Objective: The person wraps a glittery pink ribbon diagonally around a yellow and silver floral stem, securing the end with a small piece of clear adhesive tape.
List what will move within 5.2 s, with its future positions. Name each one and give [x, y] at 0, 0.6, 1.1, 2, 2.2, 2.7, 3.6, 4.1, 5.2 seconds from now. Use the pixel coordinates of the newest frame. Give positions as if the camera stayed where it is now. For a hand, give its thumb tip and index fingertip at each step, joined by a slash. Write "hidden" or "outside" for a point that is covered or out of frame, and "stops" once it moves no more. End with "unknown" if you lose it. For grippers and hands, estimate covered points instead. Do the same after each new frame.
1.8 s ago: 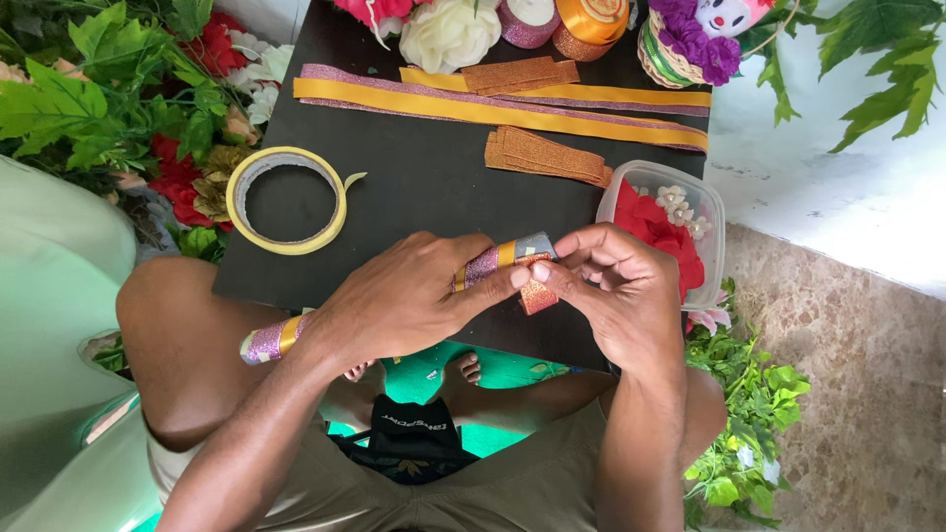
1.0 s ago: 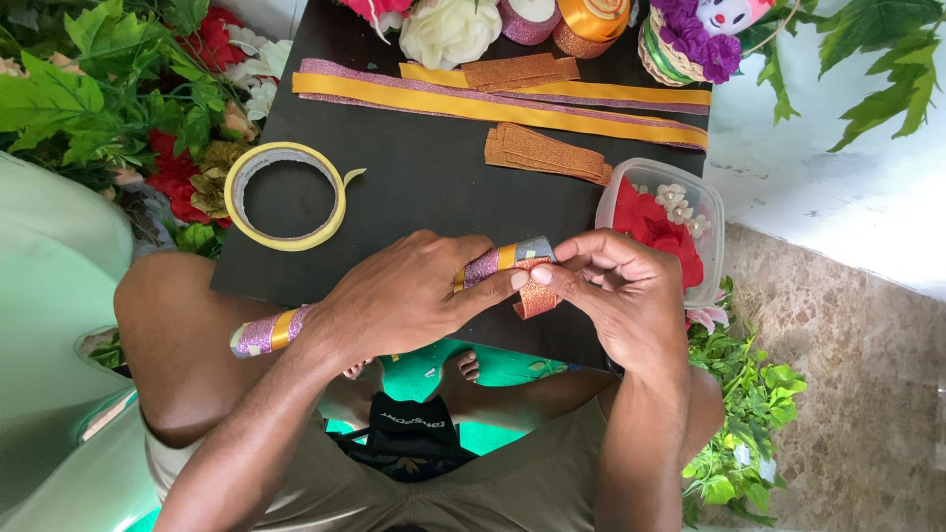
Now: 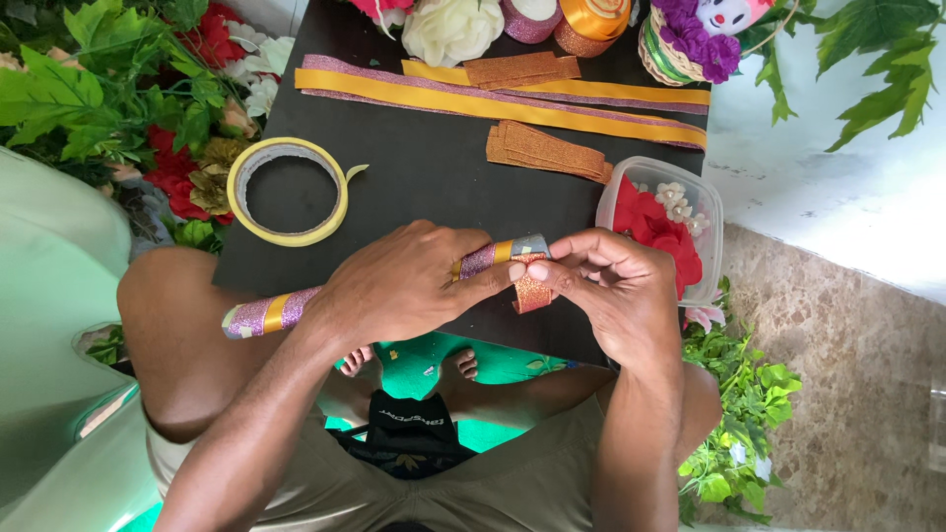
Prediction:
pink and yellow ribbon-wrapped tube: [386, 285] [353, 270] [354, 278] [363, 292] [363, 290] [360, 288] [357, 285] [360, 287] [448, 300]
orange glitter ribbon strip: [532, 288] [489, 254] [492, 262] [514, 293] [512, 293] [506, 294] [499, 286] [510, 281] [544, 235]
small piece of tape: hidden [408, 324] [410, 325] [515, 283] [513, 283] [513, 274] [507, 267] [508, 263] hidden
left hand: [517, 267]/[477, 293] [474, 243]/[451, 285] [482, 254]/[423, 283] [516, 287]/[444, 316] [518, 286]/[446, 318] [514, 288]/[434, 311] [505, 268]/[430, 297] [511, 272]/[432, 296] [523, 212]/[505, 283]
right hand: [536, 270]/[549, 252] [416, 362]/[413, 347] [421, 333]/[421, 335] [524, 283]/[521, 273] [521, 280]/[527, 281] [517, 286]/[523, 275] [520, 281]/[509, 258] [513, 273]/[509, 257] [543, 248]/[550, 264]

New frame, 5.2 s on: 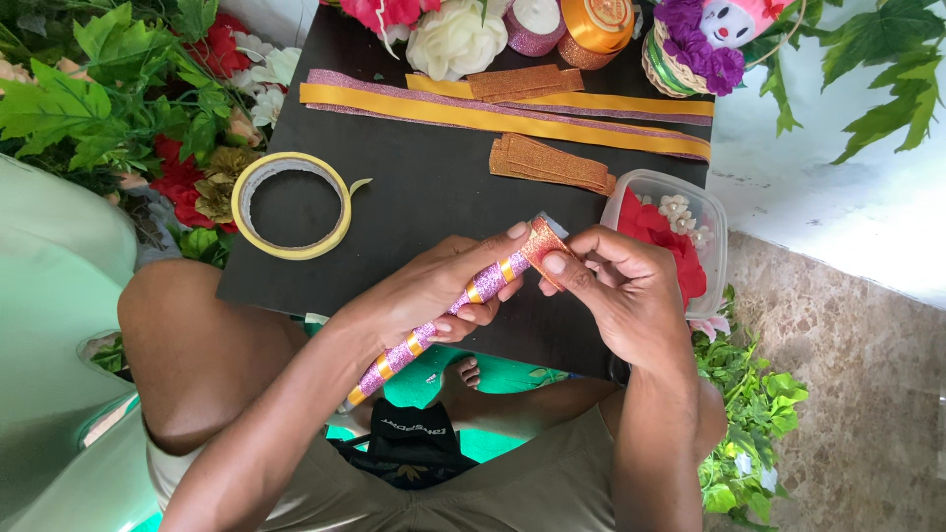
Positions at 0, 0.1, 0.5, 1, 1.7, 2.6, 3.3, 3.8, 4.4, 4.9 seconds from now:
pink and yellow ribbon-wrapped tube: [448, 315] [451, 317] [452, 326] [470, 330] [479, 334] [472, 335] [470, 345] [476, 340] [472, 342] [471, 350]
left hand: [524, 227]/[506, 297] [525, 224]/[508, 297] [523, 229]/[506, 302] [539, 237]/[536, 323] [542, 235]/[533, 316] [530, 216]/[516, 304] [522, 222]/[509, 312] [540, 236]/[534, 317] [528, 215]/[519, 301] [525, 221]/[513, 306]
right hand: [543, 262]/[550, 278] [544, 261]/[551, 277] [544, 259]/[553, 273] [553, 271]/[549, 262] [551, 270]/[550, 263] [545, 259]/[552, 281] [543, 262]/[545, 262] [542, 265]/[540, 261] [544, 257]/[547, 279] [541, 261]/[544, 278]

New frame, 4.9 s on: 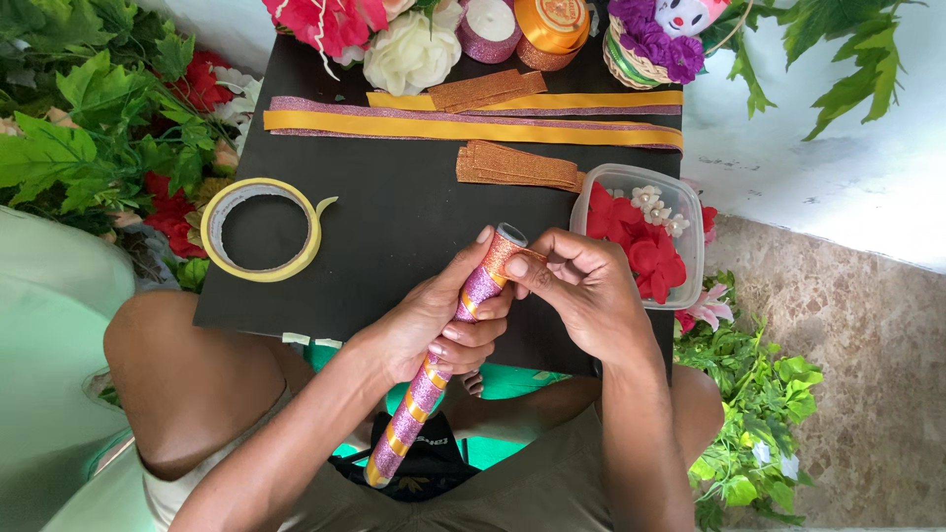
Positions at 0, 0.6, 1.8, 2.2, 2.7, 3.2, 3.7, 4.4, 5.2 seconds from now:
pink and yellow ribbon-wrapped tube: [442, 356] [449, 345] [445, 358] [442, 364] [447, 353] [444, 355] [441, 360] [438, 374] [422, 374]
left hand: [486, 225]/[482, 310] [502, 241]/[508, 313] [492, 228]/[490, 312] [483, 230]/[481, 312] [499, 235]/[506, 305] [488, 223]/[498, 299] [490, 224]/[495, 304] [488, 239]/[484, 316] [495, 263]/[497, 323]
right hand: [509, 263]/[514, 279] [505, 263]/[505, 265] [511, 260]/[515, 279] [503, 261]/[498, 261] [491, 262]/[495, 271] [509, 258]/[516, 278] [510, 259]/[515, 285] [514, 278]/[509, 236] [499, 273]/[500, 248]

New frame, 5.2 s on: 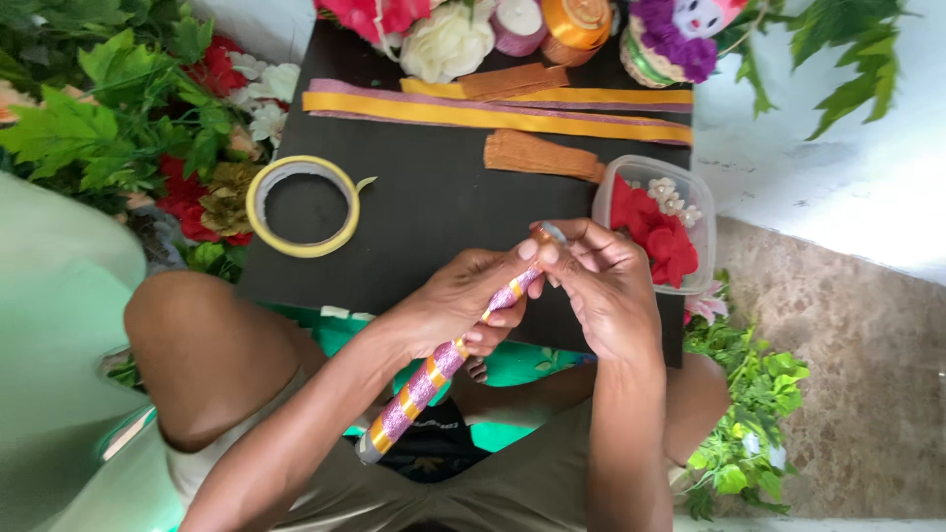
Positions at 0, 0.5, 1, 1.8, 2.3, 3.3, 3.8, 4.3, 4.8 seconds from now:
pink and yellow ribbon-wrapped tube: [460, 344] [331, 263] [360, 279] [421, 317] [436, 328] [441, 332] [440, 343] [446, 345] [436, 348]
orange glitter ribbon strip: [542, 244] [359, 128] [404, 157] [488, 210] [508, 227] [515, 232] [524, 251] stops
small piece of tape: hidden [397, 321] [397, 323] [524, 256] [511, 241] [515, 245] [524, 258] [527, 255] [523, 248]
left hand: [535, 239]/[532, 297] [342, 124]/[373, 194] [398, 157]/[412, 220] [483, 209]/[484, 263] [506, 229]/[500, 278] [511, 232]/[506, 285] [513, 238]/[503, 309] [523, 246]/[514, 305] [513, 234]/[511, 295]
right hand: [535, 250]/[533, 228] [408, 335]/[400, 337] [403, 324]/[399, 339] [532, 263]/[526, 266] [520, 241]/[516, 254] [519, 244]/[519, 262] [529, 260]/[518, 263] [528, 261]/[519, 264] [534, 253]/[518, 265]

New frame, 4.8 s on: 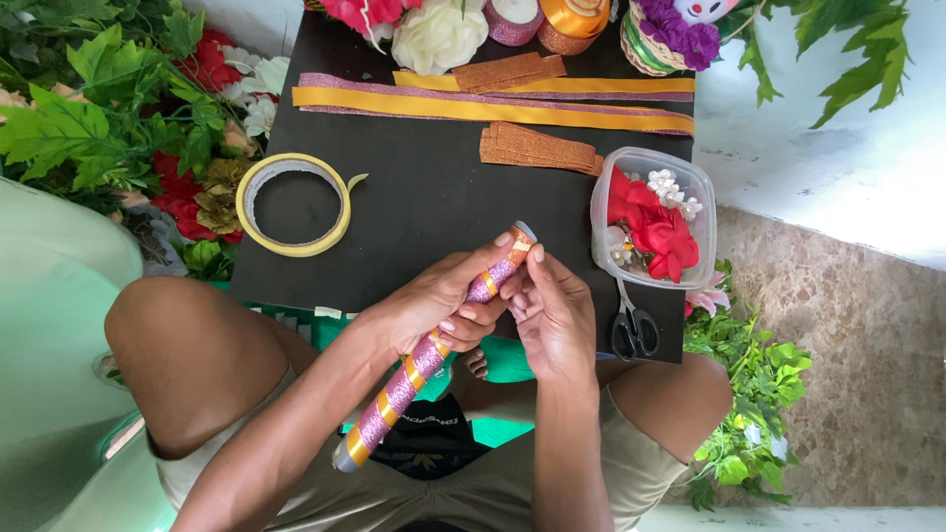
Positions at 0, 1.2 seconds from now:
pink and yellow ribbon-wrapped tube: [435, 347] [460, 372]
orange glitter ribbon strip: [519, 244] [375, 457]
left hand: [510, 231]/[509, 293] [543, 297]/[544, 325]
right hand: [533, 250]/[517, 262] [540, 250]/[545, 289]

